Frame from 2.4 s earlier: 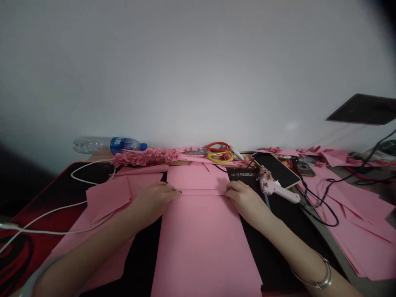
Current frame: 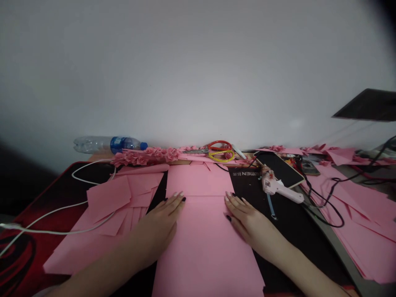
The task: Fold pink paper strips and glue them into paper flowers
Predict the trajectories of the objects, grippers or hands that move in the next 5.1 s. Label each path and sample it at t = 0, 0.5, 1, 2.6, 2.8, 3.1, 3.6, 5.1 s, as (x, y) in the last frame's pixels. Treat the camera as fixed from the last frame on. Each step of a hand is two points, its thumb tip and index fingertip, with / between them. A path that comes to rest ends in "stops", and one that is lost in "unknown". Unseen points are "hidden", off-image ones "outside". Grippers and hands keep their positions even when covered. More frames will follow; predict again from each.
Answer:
folded pink paper strip: (204, 199) (202, 199) (204, 207) (207, 203) (214, 198) (218, 185) (214, 192) (202, 204)
folded pink paper strip: (142, 170) (142, 170) (142, 170) (142, 170) (143, 170) (145, 168) (155, 180) (132, 189)
right hand: (232, 216)/(221, 200) (228, 199)/(227, 198) (229, 208)/(227, 213) (207, 205)/(203, 202) (214, 199)/(205, 194) (221, 189)/(210, 181) (218, 193)/(216, 201) (203, 202)/(207, 204)

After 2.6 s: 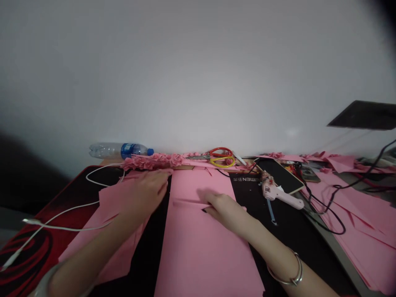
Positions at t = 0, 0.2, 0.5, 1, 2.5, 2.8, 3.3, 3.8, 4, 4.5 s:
folded pink paper strip: (208, 206) (214, 201) (218, 189) (214, 195) (203, 207) (202, 208) (203, 205) (204, 199) (211, 210) (204, 209)
folded pink paper strip: (147, 172) (149, 174) (152, 172) (160, 183) (139, 190) stops
left hand: (168, 185)/(174, 178) (169, 171)/(171, 169) (170, 172)/(172, 172) (180, 186)/(183, 182) (188, 209)/(188, 215) (190, 207)/(187, 215) (185, 207)/(180, 217) (199, 207)/(193, 223) (209, 220)/(200, 237) (200, 215)/(191, 228)
right hand: (208, 208)/(204, 205) (214, 203)/(206, 198) (221, 193)/(211, 185) (218, 196)/(216, 204) (204, 204)/(207, 207) (210, 206)/(210, 214) (216, 205)/(221, 213) (210, 203)/(218, 206) (202, 206)/(212, 219) (233, 174)/(242, 191)

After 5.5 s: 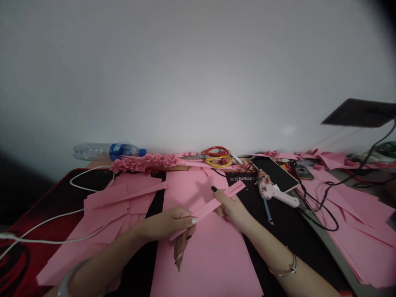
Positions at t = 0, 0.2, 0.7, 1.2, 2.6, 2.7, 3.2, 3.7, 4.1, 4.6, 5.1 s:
folded pink paper strip: (209, 208) (214, 201) (204, 217) (198, 208) (187, 207) (188, 208) (189, 213) stops
pale pink hot glue gun: (272, 190) (272, 190) (272, 190) (272, 190) (285, 183) (274, 183) (229, 199) stops
left hand: (200, 219)/(188, 237) (194, 218)/(182, 236) (203, 216)/(207, 232) (196, 213)/(197, 221) (188, 209)/(195, 208) (188, 211)/(194, 211) (188, 216)/(195, 212) (188, 215)/(197, 209) (189, 216)/(198, 209) (190, 217)/(197, 214) (189, 218)/(196, 215)
right hand: (214, 188)/(222, 203) (223, 181)/(232, 194) (205, 194)/(213, 215) (205, 198)/(211, 209) (266, 179)/(266, 183) (257, 185)/(259, 188) (222, 210)/(221, 205) (223, 208)/(221, 202) (223, 209)/(221, 204) (225, 210)/(221, 207) (225, 208)/(224, 209)

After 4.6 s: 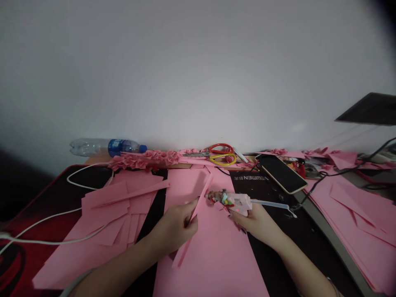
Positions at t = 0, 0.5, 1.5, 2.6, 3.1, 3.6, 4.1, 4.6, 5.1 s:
pale pink hot glue gun: (235, 201) (236, 200) (238, 196) (242, 193) (243, 193) (241, 195) (233, 203) (231, 206) (228, 209)
left hand: (193, 219)/(201, 215) (193, 220)/(200, 217) (193, 222)/(204, 216) (194, 224)/(202, 223) (194, 225)/(200, 226) (196, 219)/(204, 217) (194, 215)/(198, 218) (193, 211)/(195, 218) (193, 208)/(200, 206)
right hand: (231, 212)/(226, 208) (231, 210)/(230, 210) (232, 205)/(232, 206) (235, 199)/(242, 213) (236, 199)/(243, 211) (233, 204)/(233, 205) (230, 213)/(227, 214) (230, 216)/(231, 222) (227, 220)/(231, 228)

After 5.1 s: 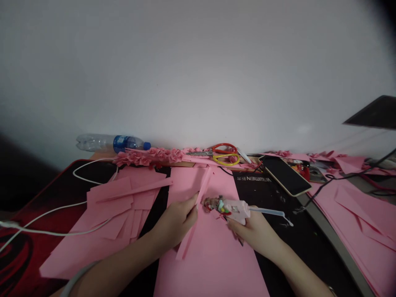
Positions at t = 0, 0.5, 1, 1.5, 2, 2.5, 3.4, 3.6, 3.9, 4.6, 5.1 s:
folded pink paper strip: (196, 209) (195, 207) (194, 204) (193, 202) (192, 200) (190, 199) (192, 204) (193, 205) (194, 207) (195, 208) (195, 210)
pale pink hot glue gun: (231, 209) (230, 213) (227, 220) (225, 225) (223, 233) (221, 238) (226, 222) (227, 220) (230, 211) stops
left hand: (196, 206)/(202, 205) (195, 204)/(201, 204) (193, 200)/(195, 208) (191, 199)/(193, 206) (190, 196)/(189, 206) (188, 195)/(187, 205) (191, 198)/(189, 207) (192, 200)/(190, 209) (194, 202)/(195, 210) (195, 204)/(195, 213) (195, 206)/(192, 214)
right hand: (230, 219)/(233, 227) (228, 224)/(232, 233) (226, 230)/(233, 240) (225, 235)/(232, 243) (225, 245)/(231, 249) (225, 250)/(230, 253) (227, 235)/(230, 240) (227, 232)/(232, 240) (229, 225)/(232, 231) (229, 224)/(231, 230) (229, 222)/(231, 227)

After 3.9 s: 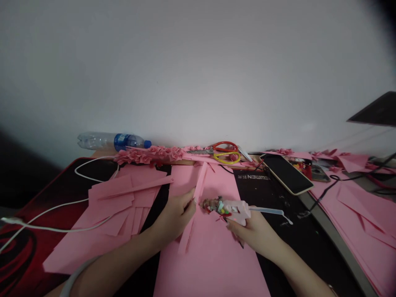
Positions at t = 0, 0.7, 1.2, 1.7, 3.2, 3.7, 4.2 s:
folded pink paper strip: (194, 205) (195, 206) (196, 208) (196, 209) hidden (186, 202) (191, 213)
pale pink hot glue gun: (231, 210) (231, 210) (232, 208) (235, 204) (243, 192) (251, 202) (264, 195)
right hand: (230, 223)/(232, 229) (229, 222)/(231, 228) (230, 220)/(231, 225) (232, 214)/(228, 213) (246, 201)/(243, 192) (263, 212)/(258, 201) (270, 195)/(269, 180)

